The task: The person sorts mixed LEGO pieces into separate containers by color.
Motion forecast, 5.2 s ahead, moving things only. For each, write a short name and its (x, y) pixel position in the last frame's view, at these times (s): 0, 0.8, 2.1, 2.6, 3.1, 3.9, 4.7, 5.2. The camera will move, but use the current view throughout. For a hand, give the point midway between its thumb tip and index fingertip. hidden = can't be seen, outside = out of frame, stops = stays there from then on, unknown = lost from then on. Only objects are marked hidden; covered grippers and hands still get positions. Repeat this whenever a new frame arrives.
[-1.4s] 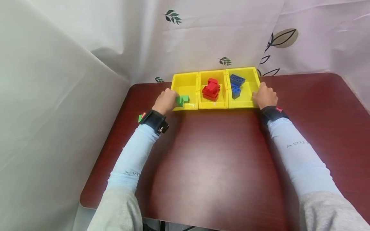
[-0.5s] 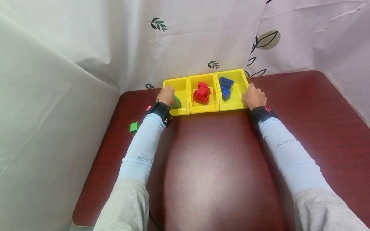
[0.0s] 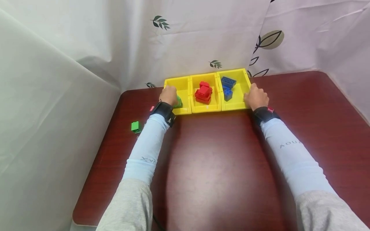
small light green LEGO brick: (178, 100) (178, 100) (165, 95) stops
long green LEGO brick: (139, 132) (139, 132) (139, 132) (143, 129) (144, 130) (165, 115) (177, 101) (177, 99)
left hand: (177, 97) (177, 98) (148, 129) (150, 131) (150, 130) (169, 113) (178, 97) (179, 98)

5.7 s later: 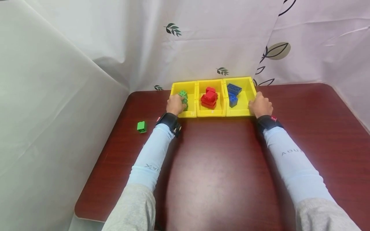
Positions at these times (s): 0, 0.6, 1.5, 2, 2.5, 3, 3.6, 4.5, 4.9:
small bright green LEGO brick: (142, 126) (142, 126) (142, 126) (141, 125) (141, 125) (142, 125) (165, 117) (184, 101) (184, 102)
left hand: (185, 100) (185, 99) (166, 99) (141, 123) (142, 125) (142, 125) (167, 116) (184, 101) (184, 101)

